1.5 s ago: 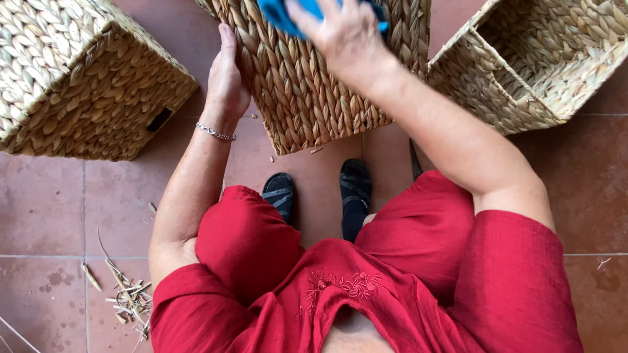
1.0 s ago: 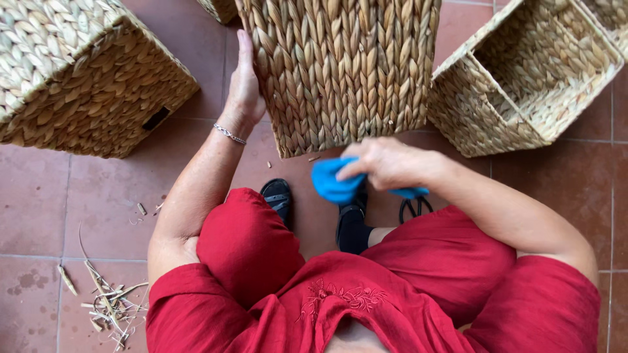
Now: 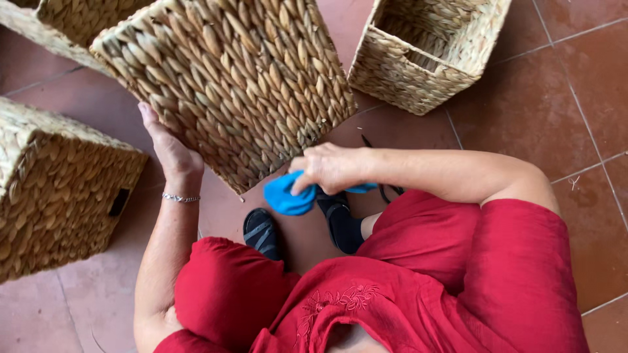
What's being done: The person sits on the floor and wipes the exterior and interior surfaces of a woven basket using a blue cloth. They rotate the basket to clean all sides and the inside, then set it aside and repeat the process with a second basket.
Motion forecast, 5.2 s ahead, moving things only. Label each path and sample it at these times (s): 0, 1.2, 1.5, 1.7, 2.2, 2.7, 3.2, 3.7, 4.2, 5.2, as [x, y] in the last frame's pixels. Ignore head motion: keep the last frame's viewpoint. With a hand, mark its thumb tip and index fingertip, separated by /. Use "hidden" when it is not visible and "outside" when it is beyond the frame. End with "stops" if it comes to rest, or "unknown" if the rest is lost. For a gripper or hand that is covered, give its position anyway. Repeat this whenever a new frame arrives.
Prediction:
blue cloth: [292, 193] [359, 70] [356, 87] [355, 95] [352, 90] [333, 47] [283, 142] [340, 98] [295, 80] [266, 146]
woven basket with handles: [231, 83] [262, 105] [260, 106] [256, 108] [245, 79] [249, 82] [258, 75] [255, 93] [235, 99] [236, 100]
left hand: [141, 109]/[165, 86] [184, 115]/[205, 109] [186, 121]/[206, 113] [177, 121]/[197, 111] [189, 115]/[207, 112] [197, 96]/[206, 91] [210, 98]/[219, 94] [132, 82]/[155, 79] [128, 101]/[151, 95] [115, 98]/[147, 86]
right hand: [315, 180]/[294, 187] [378, 73]/[352, 66] unknown

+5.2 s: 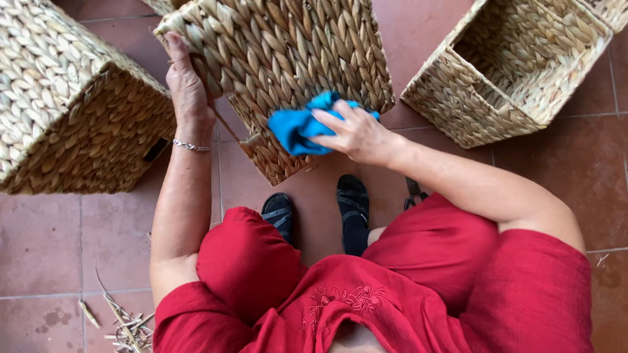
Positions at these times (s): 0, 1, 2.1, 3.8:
blue cloth: [304, 126] [333, 132] [402, 100] [419, 81]
woven basket with handles: [285, 74] [291, 92] [286, 95] [310, 85]
left hand: [174, 45]/[203, 41] [176, 45]/[196, 43] [369, 104]/[359, 92] [247, 119]/[236, 111]
right hand: [333, 139]/[312, 139] [369, 141]/[341, 142] [403, 104]/[413, 61] [423, 71]/[427, 50]

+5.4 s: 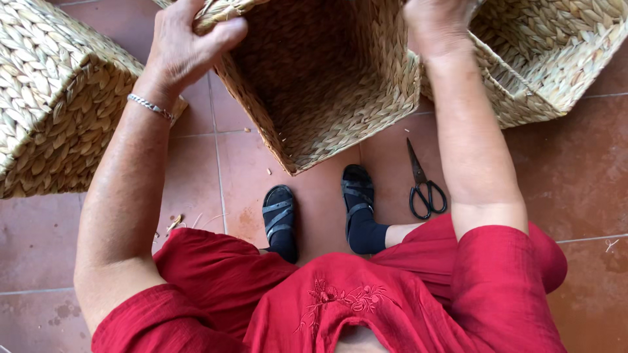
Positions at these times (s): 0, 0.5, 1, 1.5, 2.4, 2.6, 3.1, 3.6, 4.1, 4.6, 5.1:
blue cloth: hidden [355, 74] [315, 94] [299, 69] [291, 128] [289, 90] [272, 101] [361, 13] [256, 90] [266, 72] [403, 7]
woven basket with handles: [319, 74] [321, 72] [324, 71] [320, 50] [325, 69] [331, 65] [327, 54] [325, 41] [325, 46] [324, 53] [313, 65]

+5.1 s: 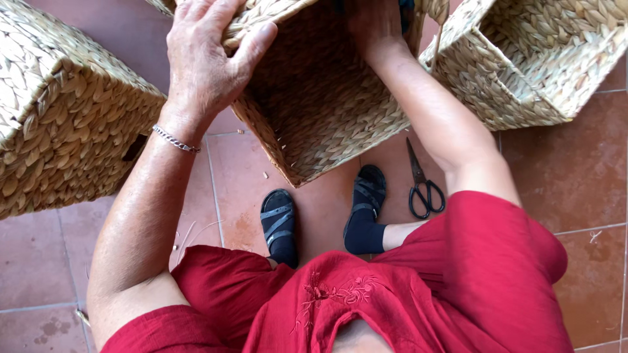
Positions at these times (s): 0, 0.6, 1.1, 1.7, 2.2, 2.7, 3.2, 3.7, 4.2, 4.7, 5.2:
blue cloth: [402, 10] [388, 16] [373, 72] [414, 79] [415, 17] [442, 89] [417, 37] [417, 15] outside [450, 6] [451, 27]
woven basket with handles: [314, 78] [315, 67] [317, 63] [321, 73] [320, 71] [317, 64] [319, 62] [315, 59] [312, 68] stops
left hand: [268, 33]/outside [266, 35]/outside [265, 28]/outside [258, 28]/outside [254, 27]/outside [251, 26]/outside [252, 35]/[230, 5] [253, 69]/outside [238, 68]/outside [259, 61]/[250, 41] [271, 96]/[266, 89]
right hand: [362, 26]/[357, 5] [334, 28]/[338, 15] [355, 87]/[359, 77] [399, 104]/[399, 86] [453, 33]/[423, 16] [480, 96]/[461, 75] [429, 78]/[427, 50] [438, 54]/[422, 32] [411, 30]/outside [468, 26]/outside [456, 55]/outside

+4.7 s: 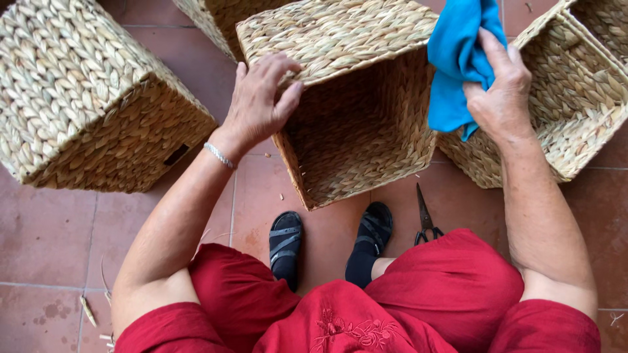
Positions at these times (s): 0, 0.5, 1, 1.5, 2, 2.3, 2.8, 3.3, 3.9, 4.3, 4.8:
blue cloth: [461, 64] [461, 81] [457, 83] [445, 65] [423, 52] [415, 40] [423, 55] [426, 89] [386, 103] [385, 106] [380, 108]
woven basket with handles: [343, 93] [337, 97] [342, 98] [346, 99] [335, 92] [330, 87] [331, 92] [331, 102] stops
left hand: [297, 87]/[293, 70] [302, 116]/[300, 109] [295, 106]/[293, 87] [290, 95]/[284, 89] [297, 107]/[291, 95] [277, 88]/[276, 77] [282, 104]/[283, 96] [268, 137]/[270, 125] [265, 145]/[268, 133] [263, 148]/[267, 136] [261, 142]/[268, 137]
right hand: [476, 81]/[476, 33] [464, 103]/[476, 49] [456, 94]/[472, 41] [474, 64]/[460, 27] [434, 45]/[430, 16] [431, 42]/[423, 9] [432, 67]/[426, 42] [430, 111]/[427, 80] [393, 115]/[387, 91] [393, 116]/[387, 93] [390, 116]/[381, 98]

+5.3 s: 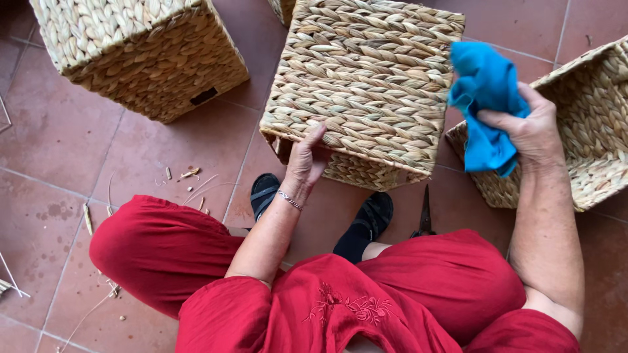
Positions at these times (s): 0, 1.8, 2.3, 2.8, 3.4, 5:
blue cloth: [486, 106] [409, 167] [403, 177] [405, 190] [427, 167] [476, 65]
woven basket with handles: [361, 90] [77, 21] [79, 7] stops
woven basket with handles: [282, 10] [282, 10] [282, 10] outside outside [394, 87]
left hand: [319, 125]/[326, 113] outside [275, 5]/outside outside outside [304, 70]/[321, 77]
right hand: [480, 118]/[489, 88] [409, 169]/[411, 157] [402, 180]/[404, 163] [404, 190]/[407, 175] [428, 168]/[435, 153] [456, 46]/[466, 33]

